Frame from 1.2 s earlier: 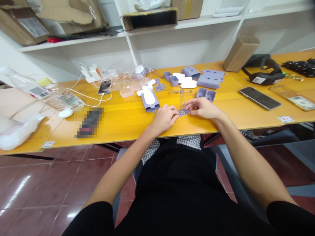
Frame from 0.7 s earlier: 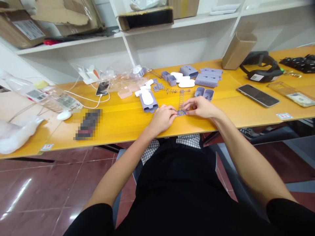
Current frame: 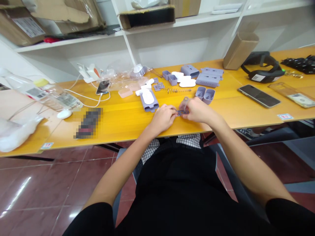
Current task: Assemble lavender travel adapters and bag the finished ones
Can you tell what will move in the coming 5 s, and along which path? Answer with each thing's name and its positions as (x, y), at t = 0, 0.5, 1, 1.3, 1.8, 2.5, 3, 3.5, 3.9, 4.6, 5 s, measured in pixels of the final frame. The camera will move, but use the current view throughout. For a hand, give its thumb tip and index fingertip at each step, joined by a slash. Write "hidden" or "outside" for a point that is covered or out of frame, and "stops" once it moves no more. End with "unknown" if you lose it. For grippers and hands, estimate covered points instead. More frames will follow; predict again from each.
metal coil spring: (184, 104) (187, 108) (196, 99) (199, 97) (194, 99) (188, 99) (187, 100) (186, 100) (184, 98) (192, 102) (189, 101)
right hand: (183, 115)/(181, 113) (182, 116)/(179, 115) (185, 108)/(185, 103) (181, 109)/(181, 103) (178, 112)/(179, 107) (183, 114)/(182, 109) (182, 115)/(180, 109) (179, 115)/(182, 109) (175, 114)/(181, 108) (181, 115)/(184, 108) (181, 115)/(182, 110)

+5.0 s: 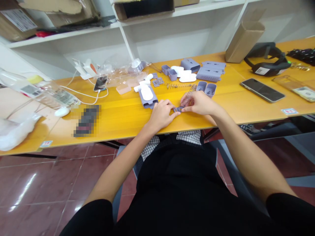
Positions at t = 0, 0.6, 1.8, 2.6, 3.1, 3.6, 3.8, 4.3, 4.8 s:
metal coil spring: (189, 96) (189, 97) (188, 95) (189, 96) (183, 94) (183, 94) (183, 94) (176, 91) (169, 90)
small flat lavender plastic plate: (178, 109) (178, 110) (178, 109) (176, 109) (177, 110) (176, 110) (175, 110) (176, 104) (174, 102)
left hand: (179, 111)/(176, 110) (179, 111)/(176, 110) (178, 111)/(176, 110) (180, 112)/(178, 108) (179, 114)/(179, 112) (177, 112)/(178, 110) (176, 112)/(178, 109) (174, 108)/(178, 103) (173, 105)/(175, 98)
right hand: (181, 111)/(182, 106) (178, 111)/(181, 106) (178, 110)/(182, 104) (178, 112)/(183, 105) (182, 114)/(179, 106) (180, 115)/(177, 107) (181, 114)/(178, 109) (177, 111)/(177, 102) (175, 107)/(178, 97)

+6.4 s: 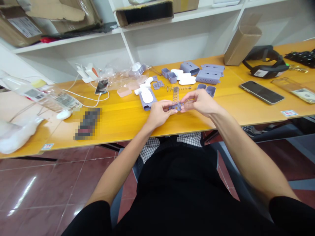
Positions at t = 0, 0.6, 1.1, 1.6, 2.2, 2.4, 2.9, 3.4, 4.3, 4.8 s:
metal coil spring: (176, 96) (178, 96) (175, 95) (183, 101) (184, 105) (186, 107) (189, 104) (190, 101) (192, 105) (193, 106)
right hand: (178, 110)/(182, 103) (178, 111)/(183, 104) (173, 110)/(178, 103) (174, 107)/(180, 102) (173, 108)/(178, 104) (171, 109)/(174, 104) (172, 112)/(172, 108) (175, 111)/(175, 107) (174, 110)/(172, 108) (176, 112)/(174, 109)

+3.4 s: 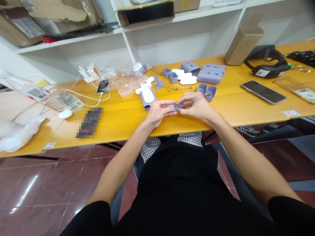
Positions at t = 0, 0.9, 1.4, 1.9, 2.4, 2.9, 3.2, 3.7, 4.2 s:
metal coil spring: (190, 100) (193, 104) (194, 106) stops

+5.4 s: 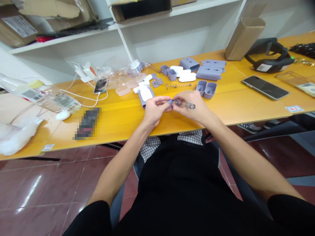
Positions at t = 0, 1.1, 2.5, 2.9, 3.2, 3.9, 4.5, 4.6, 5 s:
metal coil spring: (184, 104) (189, 106) (194, 103) (193, 101) (194, 103) (192, 106) (189, 111) (189, 112) (189, 114)
small flat lavender plastic plate: (171, 102) (171, 101) (172, 102) (171, 104) (172, 105) (171, 108) stops
left hand: (173, 103)/(170, 100) (172, 103)/(164, 101) (172, 101)/(166, 99) (174, 101)/(164, 100) (175, 102)/(164, 101) (175, 104)/(162, 102) stops
right hand: (173, 105)/(172, 104) (172, 103)/(169, 101) (170, 105)/(171, 102) (171, 107)/(172, 103) (173, 109)/(173, 106) (174, 113)/(170, 110) (174, 115)/(170, 113) stops

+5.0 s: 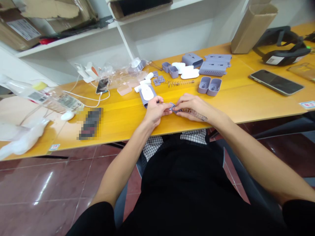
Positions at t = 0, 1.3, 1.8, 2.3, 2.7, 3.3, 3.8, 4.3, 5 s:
metal coil spring: (192, 113) (198, 107) (200, 102) (199, 103) (197, 104) (197, 96) (197, 96) (194, 97) (189, 102)
small flat lavender plastic plate: (173, 108) (176, 111) (176, 104) (174, 104) (175, 103) (176, 102) (179, 106) (179, 109) (182, 114)
left hand: (175, 104)/(162, 102) (178, 105)/(165, 102) (177, 105)/(171, 99) (176, 103)/(169, 100) (177, 106)/(170, 101) (175, 102)/(167, 101) (175, 108)/(176, 105) (177, 109)/(178, 110) (180, 116)/(181, 107)
right hand: (176, 114)/(172, 114) (179, 114)/(176, 113) (178, 106)/(178, 104) (176, 106)/(175, 103) (176, 106)/(177, 104) (178, 100)/(186, 101) (181, 96)/(188, 100) (178, 105)/(180, 99) (181, 113)/(181, 106)

